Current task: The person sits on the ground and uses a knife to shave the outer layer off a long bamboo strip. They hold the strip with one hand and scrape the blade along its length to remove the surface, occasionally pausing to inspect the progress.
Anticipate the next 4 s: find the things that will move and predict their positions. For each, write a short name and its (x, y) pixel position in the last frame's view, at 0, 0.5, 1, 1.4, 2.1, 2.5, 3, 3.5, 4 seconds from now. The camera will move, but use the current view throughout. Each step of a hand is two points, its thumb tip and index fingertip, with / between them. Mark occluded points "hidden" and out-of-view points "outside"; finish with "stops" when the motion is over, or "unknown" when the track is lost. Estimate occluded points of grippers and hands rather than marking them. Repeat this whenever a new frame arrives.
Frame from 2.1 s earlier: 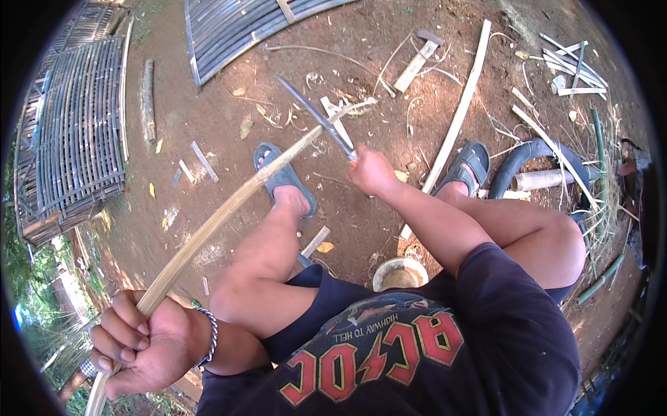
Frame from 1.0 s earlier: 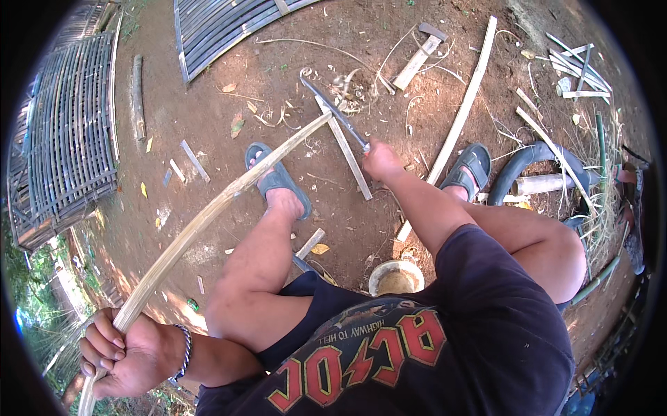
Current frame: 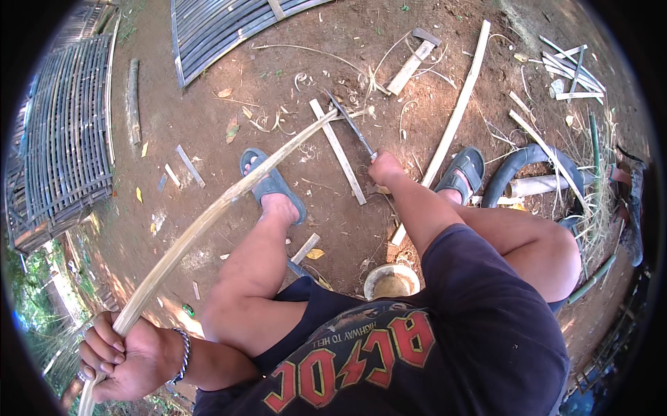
long pale bamboo strip: (201, 223) (194, 255) (203, 263) (199, 259) (199, 239) (197, 227) (205, 213) (207, 210) (213, 218)
long steel knife with orange handle: (353, 127) (325, 132) (241, 163) (279, 140) (270, 140) (286, 130) (334, 118) (337, 119) (316, 125)
left hand: (89, 394)/(97, 372) outside/(126, 397) outside/(138, 410) outside/(127, 401) outside/(115, 395) (99, 415)/(106, 387) (91, 405)/(96, 372) (94, 404)/(96, 371) outside/(119, 393)
right hand: (372, 164)/(376, 156) (347, 174)/(352, 163) (306, 213)/(306, 190) (323, 197)/(327, 178) (325, 189)/(325, 172) (331, 178)/(334, 166) (358, 158)/(360, 151) (361, 162)/(365, 152) (346, 174)/(349, 163)

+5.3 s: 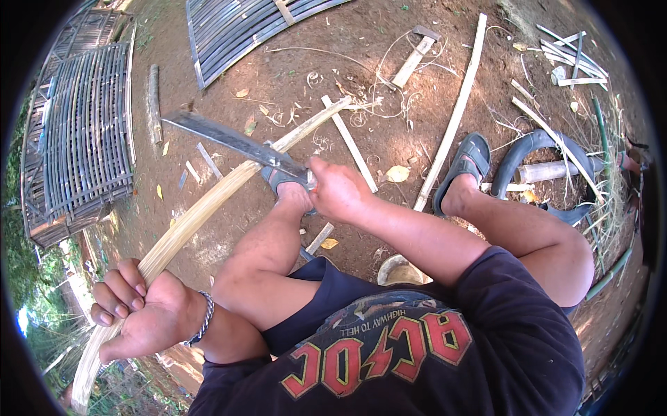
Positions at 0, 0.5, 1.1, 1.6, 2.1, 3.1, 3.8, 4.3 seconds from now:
long pale bamboo strip: (205, 208) (210, 203) (211, 202) (215, 195) (218, 190) (218, 179) (211, 184) (181, 211)
long steel knife with orange handle: (250, 148) (248, 149) (303, 125) (313, 121) (295, 127) (346, 116) (362, 115) (287, 130)
left hand: (103, 368)/(111, 318) (101, 378)/(108, 323) (100, 368)/(110, 317) (95, 364)/(106, 319) (87, 353)/(103, 317) (69, 326)/(89, 300) (84, 330)/(95, 292) (94, 349)/(102, 305)
right hand: (319, 189)/(317, 171) (322, 188)/(322, 169) (351, 169)/(353, 156) (353, 172)/(354, 160) (344, 169)/(344, 160) (369, 150)/(372, 143) (377, 153)/(382, 148) (332, 181)/(336, 168)

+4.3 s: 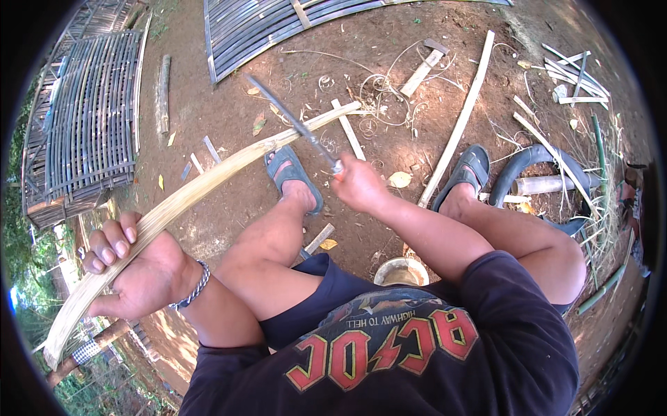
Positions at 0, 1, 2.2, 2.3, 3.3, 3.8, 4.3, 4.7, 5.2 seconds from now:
long pale bamboo strip: (198, 187) (216, 189) (244, 170) (241, 168) (235, 173) (231, 168) (196, 190) (190, 210) (196, 207)
long steel knife with orange handle: (300, 127) (271, 143) (368, 124) (360, 121) (360, 122) (379, 122) (362, 120) (258, 143) (245, 152)
left hand: (88, 320)/(103, 272) (98, 337)/(112, 282) (85, 345)/(103, 282) (85, 350)/(101, 282) (86, 341)/(103, 280) (80, 319)/(100, 269) (87, 322)/(95, 273) (98, 330)/(107, 282) (100, 331)/(108, 281)
right hand: (339, 179)/(344, 167) (332, 180)/(334, 163) (387, 159)/(390, 153) (384, 160)/(387, 152) (388, 159)/(389, 152) (396, 160)/(398, 159) (377, 164)/(382, 158) (324, 193)/(325, 179) (315, 196)/(317, 176)

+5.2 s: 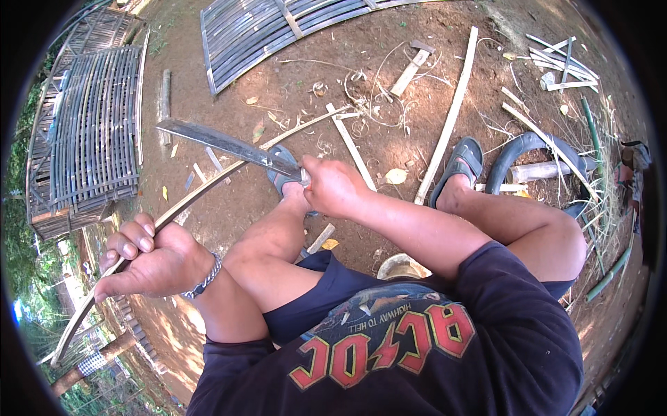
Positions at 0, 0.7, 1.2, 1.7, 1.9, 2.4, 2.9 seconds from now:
long pale bamboo strip: (198, 191) (197, 191) (205, 187) (210, 176) (211, 170) (219, 170) (223, 166)
long steel knife with orange handle: (244, 151) (265, 138) (257, 150) (264, 142) (295, 122) (279, 133) (302, 129)
left hand: (99, 308)/(112, 257) (100, 306)/(112, 250) (101, 309)/(114, 257) (95, 307)/(107, 255) (92, 304)/(105, 255) (87, 301)/(104, 255) (83, 293)/(101, 254)
right hand: (311, 189)/(312, 171) (323, 177)/(321, 162) (324, 176)/(324, 165) (332, 166)/(329, 153) (346, 159)/(344, 149) (345, 159)/(342, 150) (360, 150)/(356, 143)

